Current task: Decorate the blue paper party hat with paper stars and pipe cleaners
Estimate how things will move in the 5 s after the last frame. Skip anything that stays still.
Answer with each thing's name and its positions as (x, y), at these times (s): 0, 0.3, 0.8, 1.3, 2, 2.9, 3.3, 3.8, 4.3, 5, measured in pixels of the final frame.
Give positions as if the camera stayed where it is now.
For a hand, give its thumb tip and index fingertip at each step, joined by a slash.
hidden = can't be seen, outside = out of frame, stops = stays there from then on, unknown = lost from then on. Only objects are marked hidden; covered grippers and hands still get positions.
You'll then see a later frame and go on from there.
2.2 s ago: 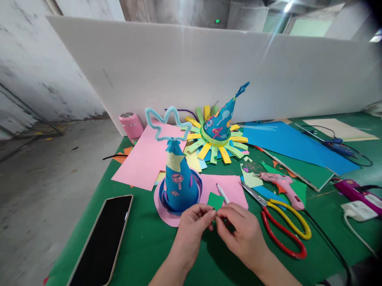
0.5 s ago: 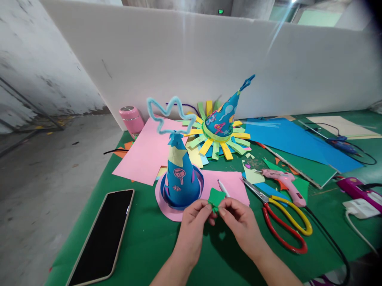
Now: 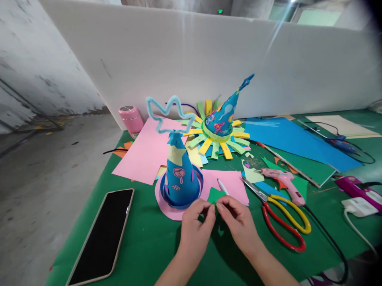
left hand: (215, 208)/(217, 216) (214, 201)/(216, 211) (217, 207)/(216, 211) (220, 208)/(217, 217) (217, 207)/(214, 212) (218, 207)/(218, 214) (215, 206)/(214, 211) (220, 208)/(215, 211) (222, 209)/(217, 212) (212, 203)/(214, 209)
right hand: (217, 205)/(216, 210) (219, 201)/(220, 212) (218, 204)/(218, 212) (217, 204)/(221, 210) (217, 201)/(219, 211) (217, 195)/(220, 206) (216, 196)/(216, 203) (214, 200)/(216, 207) (218, 202)/(220, 211) (221, 199)/(223, 208)

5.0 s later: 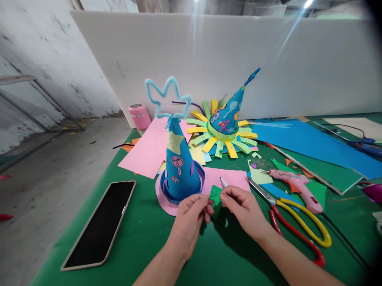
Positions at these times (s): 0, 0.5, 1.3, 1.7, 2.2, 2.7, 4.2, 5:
pink hot glue gun: (296, 183) (296, 183) (296, 183) (296, 183) (296, 183) (296, 183) (293, 181) (306, 178)
right hand: (221, 195)/(223, 204) (218, 200)/(218, 210) (223, 203)/(217, 198) (223, 208)/(218, 200) (217, 199)/(220, 208) (222, 193)/(219, 201) (300, 192)/(304, 189) (307, 190)/(310, 191)

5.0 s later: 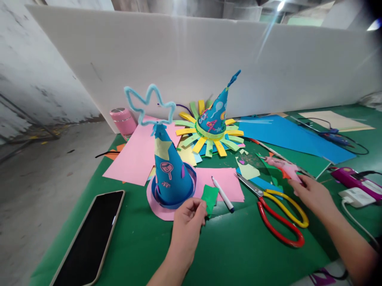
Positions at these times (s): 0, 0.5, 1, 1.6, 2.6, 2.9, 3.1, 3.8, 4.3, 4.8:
pink hot glue gun: (288, 169) (299, 162) (295, 151) (228, 191) (221, 195) stops
left hand: (206, 201)/(206, 210) (207, 200)/(207, 208) (202, 211)/(204, 218) (185, 222)/(191, 219) (184, 218)/(190, 215) (183, 220)/(190, 217) stops
right hand: (288, 180)/(291, 180) (302, 171)/(294, 174) (271, 171)/(271, 160) (233, 208)/(226, 197) (226, 212)/(219, 199) (226, 213)/(219, 199) (226, 214)/(219, 199) (223, 213)/(216, 200) (223, 212)/(216, 198) (226, 212)/(220, 199)

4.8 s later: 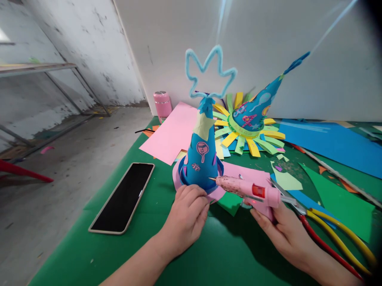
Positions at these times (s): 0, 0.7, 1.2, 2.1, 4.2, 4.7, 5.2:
pink hot glue gun: (254, 191) (255, 191) (257, 188) (258, 187) (337, 195) stops
left hand: (206, 205)/(212, 205) (206, 206)/(212, 206) (207, 205)/(213, 205) (206, 205)/(213, 206) (211, 218)/(218, 218) (211, 227)/(220, 222) (210, 207)/(209, 217)
right hand: (254, 213)/(249, 198) (254, 212)/(249, 194) stops

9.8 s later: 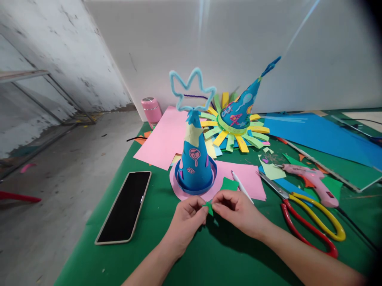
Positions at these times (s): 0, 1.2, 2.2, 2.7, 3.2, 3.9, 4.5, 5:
small green paper star: (209, 207) (205, 178) hidden hidden hidden hidden hidden hidden
left hand: (210, 207)/(207, 213) (197, 172)/(182, 152) (203, 176)/(178, 150) (203, 175)/(178, 150) (202, 175)/(178, 151) stops
right hand: (213, 205)/(214, 212) (211, 178)/(209, 179) (210, 175)/(210, 178) (211, 174)/(214, 169) (209, 175)/(209, 162) (208, 174)/(210, 162) stops

